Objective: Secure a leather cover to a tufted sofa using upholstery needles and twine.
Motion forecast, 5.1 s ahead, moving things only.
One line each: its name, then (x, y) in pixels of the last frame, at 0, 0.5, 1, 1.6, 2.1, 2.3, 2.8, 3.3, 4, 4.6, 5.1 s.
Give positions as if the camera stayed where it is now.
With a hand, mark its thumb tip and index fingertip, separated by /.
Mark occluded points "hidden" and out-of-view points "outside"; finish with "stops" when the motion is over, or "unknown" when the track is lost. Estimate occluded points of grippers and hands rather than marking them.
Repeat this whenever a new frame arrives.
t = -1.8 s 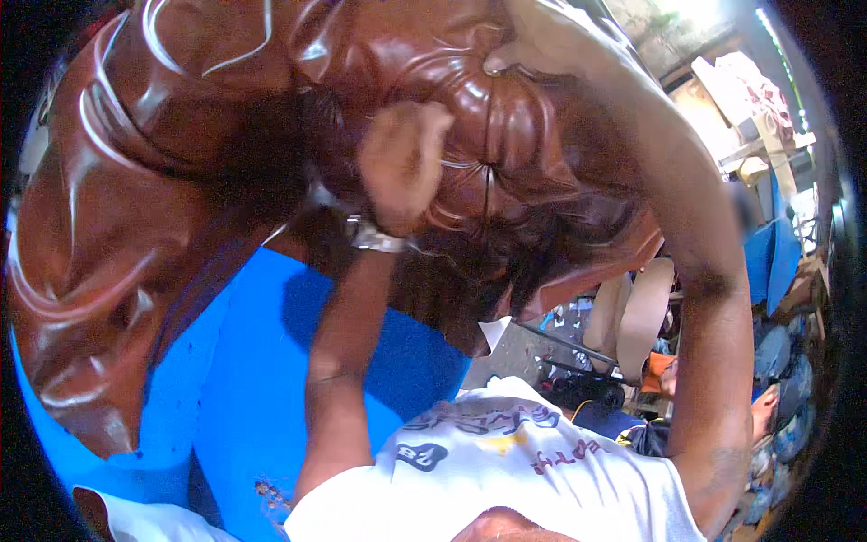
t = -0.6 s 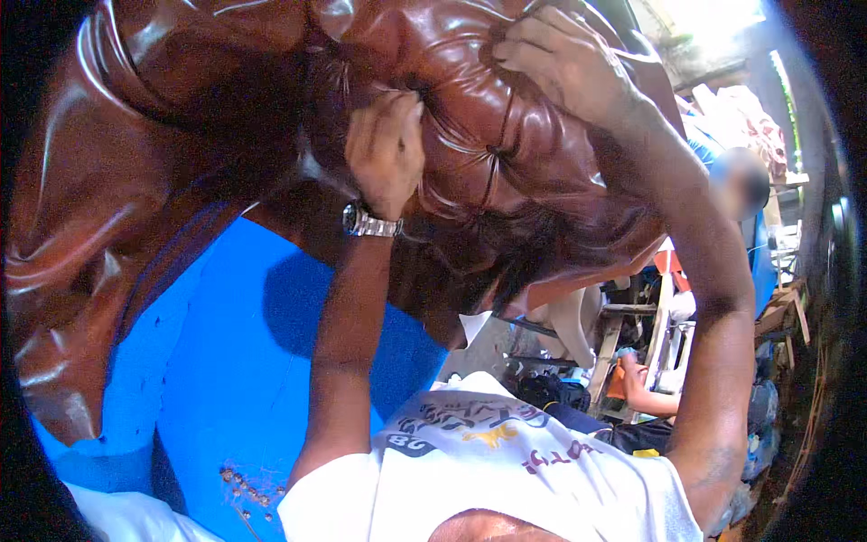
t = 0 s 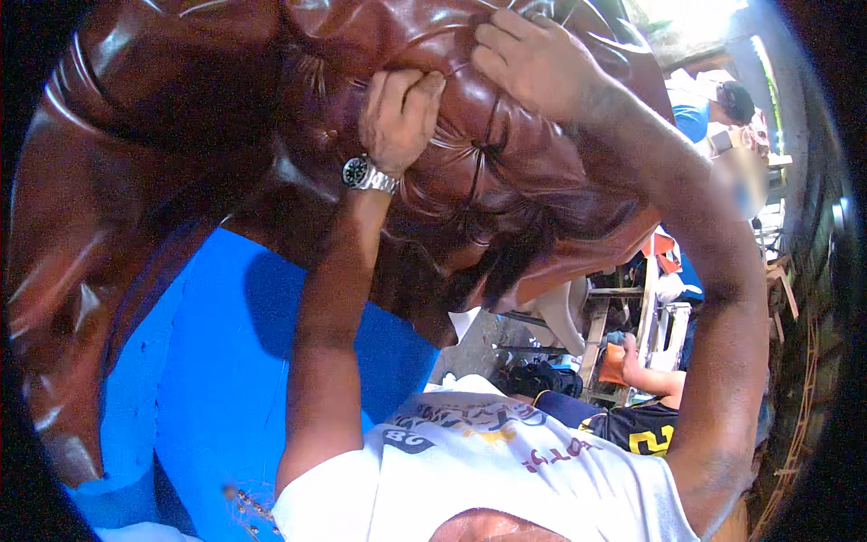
brown leather sofa cover: (332, 142) (327, 136) (345, 144) (362, 153) (383, 186) (381, 201) (383, 204) (379, 163) (360, 162) (332, 135) (324, 127)
left hand: (438, 88)/(435, 79) (430, 134)/(417, 99) (525, 225)/(535, 205) (647, 248)/(656, 209) (585, 219)/(584, 196) (578, 208)/(581, 198) (586, 198)/(586, 190) (614, 220)/(583, 145) (665, 210)/(639, 126) (647, 204)/(635, 133) (671, 217)/(670, 156)
right hand: (499, 74)/(483, 51) (574, 74)/(571, 47) (670, 127)/(689, 106) (666, 155)/(672, 159) (624, 213)/(609, 187) (615, 199)/(602, 181) (609, 186)/(611, 179) (653, 141)/(649, 118) (649, 74)/(657, 64) (503, 58)/outside (511, 33)/outside

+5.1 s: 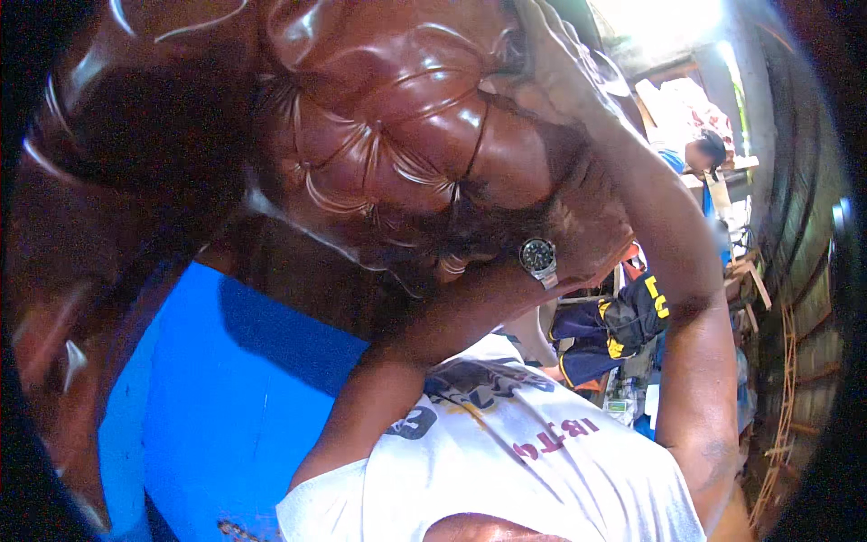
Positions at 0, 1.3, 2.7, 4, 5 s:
brown leather sofa cover: (305, 156) (308, 172) (313, 167) (333, 179) (333, 196)
left hand: (640, 232)/(637, 176) (265, 473)/(244, 478) (305, 235)/(311, 221) (447, 93)/(452, 80) (438, 104)/(447, 77)
right hand: (490, 64)/outside (503, 73)/(511, 35) (466, 238)/(468, 227) (494, 141)/(503, 118) (447, 204)/(434, 181)

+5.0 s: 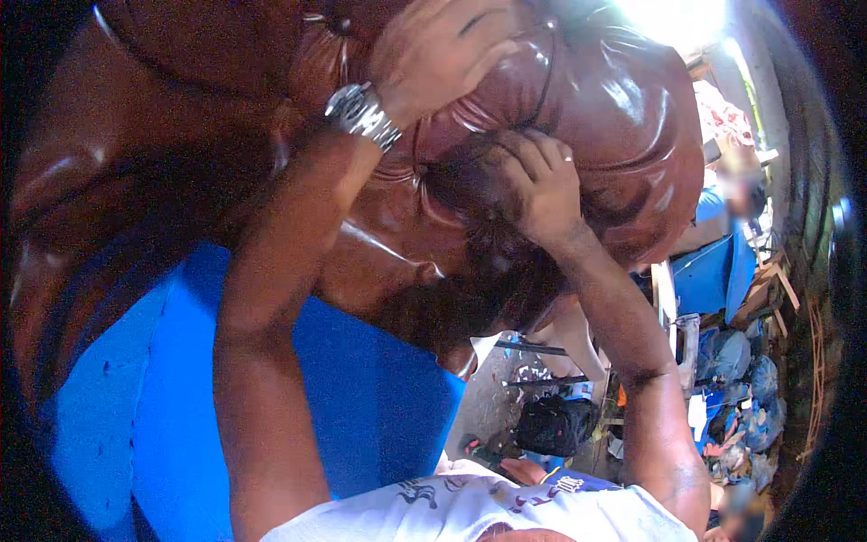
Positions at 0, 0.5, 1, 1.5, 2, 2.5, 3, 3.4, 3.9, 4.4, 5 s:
brown leather sofa cover: (373, 176) (340, 140) (334, 147) (340, 155) (341, 151) (339, 143) (345, 140) (348, 140) (351, 146) (334, 154) (337, 140)
left hand: (498, 62)/(507, 32) (413, 182)/(432, 152) (429, 130)/(404, 129) (429, 116)/(414, 119) (425, 121)/(400, 121) (433, 153)/(424, 137) (461, 158)/(468, 137) (463, 176)/(464, 172) (531, 150)/(521, 130) (522, 121)/(511, 114) (520, 149)/(468, 102)
right hand: (506, 183)/(491, 156) (457, 195)/(448, 155) (514, 219)/(493, 195) (429, 95)/(413, 78) (437, 115)/(431, 97) (484, 254)/(458, 232) (502, 168)/(488, 142) (493, 185)/(490, 165) (578, 122)/(560, 102) (548, 108)/(532, 93) (564, 123)/(554, 112)

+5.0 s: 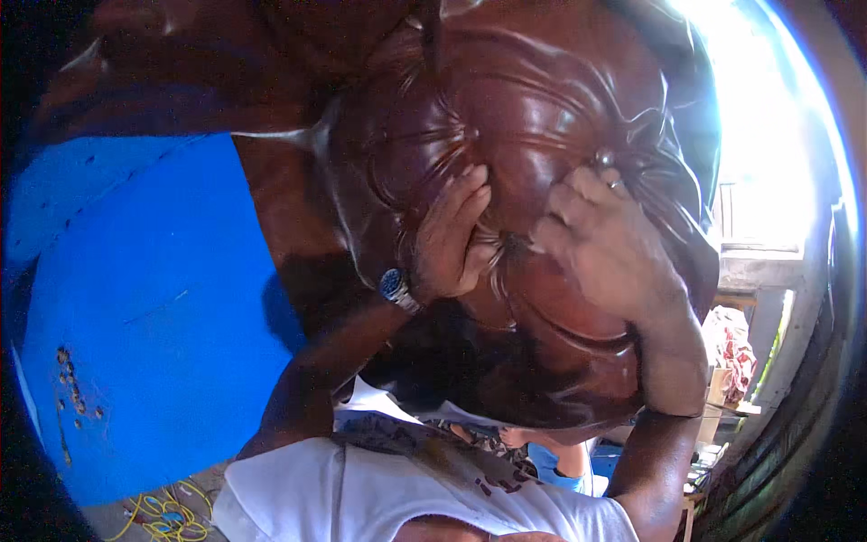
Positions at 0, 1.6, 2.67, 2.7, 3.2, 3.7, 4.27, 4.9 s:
brown leather sofa cover: (379, 135) (407, 130) (449, 151) (446, 159) (406, 114) (456, 120) (418, 97) (408, 119)
left hand: (505, 248)/(495, 181) (561, 289)/(582, 199) (591, 122)/(613, 79) (591, 119)/(608, 79) (574, 214)/(616, 164) (555, 235)/(597, 178) (607, 203)/(646, 181) (504, 270)/(537, 211)
right hand: (552, 251)/(554, 237) (588, 145)/(598, 140) (604, 160)/(672, 110) (605, 158)/(669, 108) (638, 284)/(661, 263) (661, 212)/(696, 206) (672, 205)/(672, 217) (678, 197)/(673, 210)

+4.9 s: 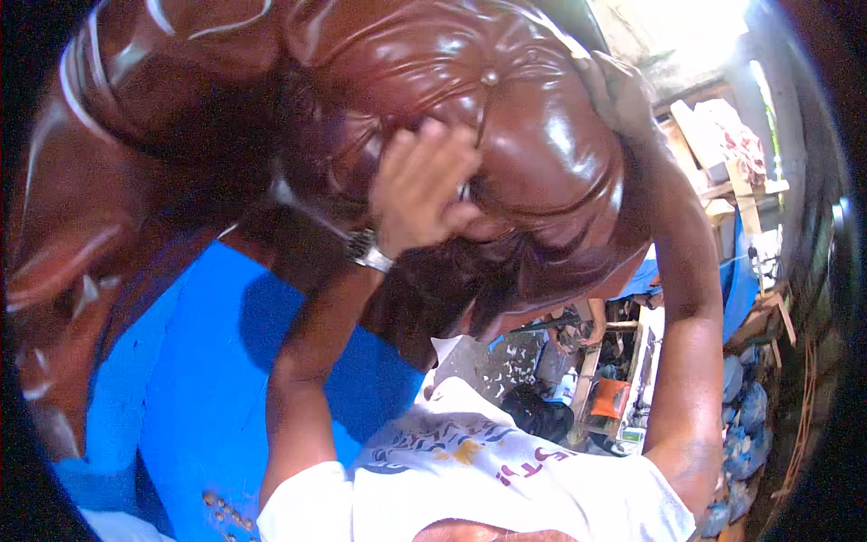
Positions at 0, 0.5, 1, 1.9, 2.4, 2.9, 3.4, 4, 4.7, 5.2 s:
brown leather sofa cover: (332, 149) (378, 155) (395, 221) (433, 220) (427, 226) (444, 240) (421, 224) (396, 220) (385, 205) (382, 214)
left hand: (477, 207)/(471, 149) (572, 214)/(573, 148) (483, 176)/(483, 148) (592, 305)/(589, 277) (578, 297)/(583, 287) (564, 202)/(559, 183) (569, 168)/(563, 159) (504, 204)/(501, 184) (463, 207)/(462, 203) (494, 202)/(480, 184)
right hand: (580, 56)/(585, 66) (687, 186)/(686, 179) (608, 261)/(599, 252) (661, 244)/(662, 237) (655, 235)/(658, 231) (596, 179)/(584, 160) (586, 164)/(583, 147) (591, 165)/(586, 155) (557, 198)/(551, 169) (536, 205)/(525, 182)

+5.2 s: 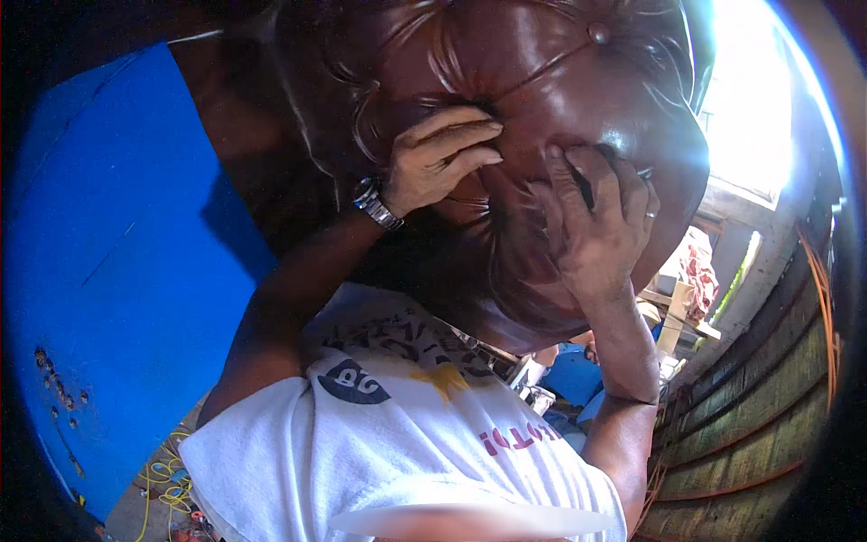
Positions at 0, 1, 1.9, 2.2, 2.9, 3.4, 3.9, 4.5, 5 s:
brown leather sofa cover: (359, 88) (382, 90) (394, 56) (432, 18) (494, 125) (490, 25) (668, 166) (530, 54) (591, 98)
left hand: (494, 159)/(495, 128) (550, 192)/(570, 167) (621, 200)/(620, 173) (624, 200)/(623, 174) (611, 175)/(617, 152) (611, 182)/(617, 166) (600, 171)/(613, 148) (585, 164)/(596, 137) (586, 145)/(589, 117)
right hand: (548, 191)/(554, 158) (608, 211)/(621, 181) (642, 290)/(643, 278) (573, 303)/(553, 281) (658, 279)/(648, 263) (625, 232)/(618, 222) (619, 328)/(635, 316) (686, 216)/(659, 186) (573, 16)/(546, 36)

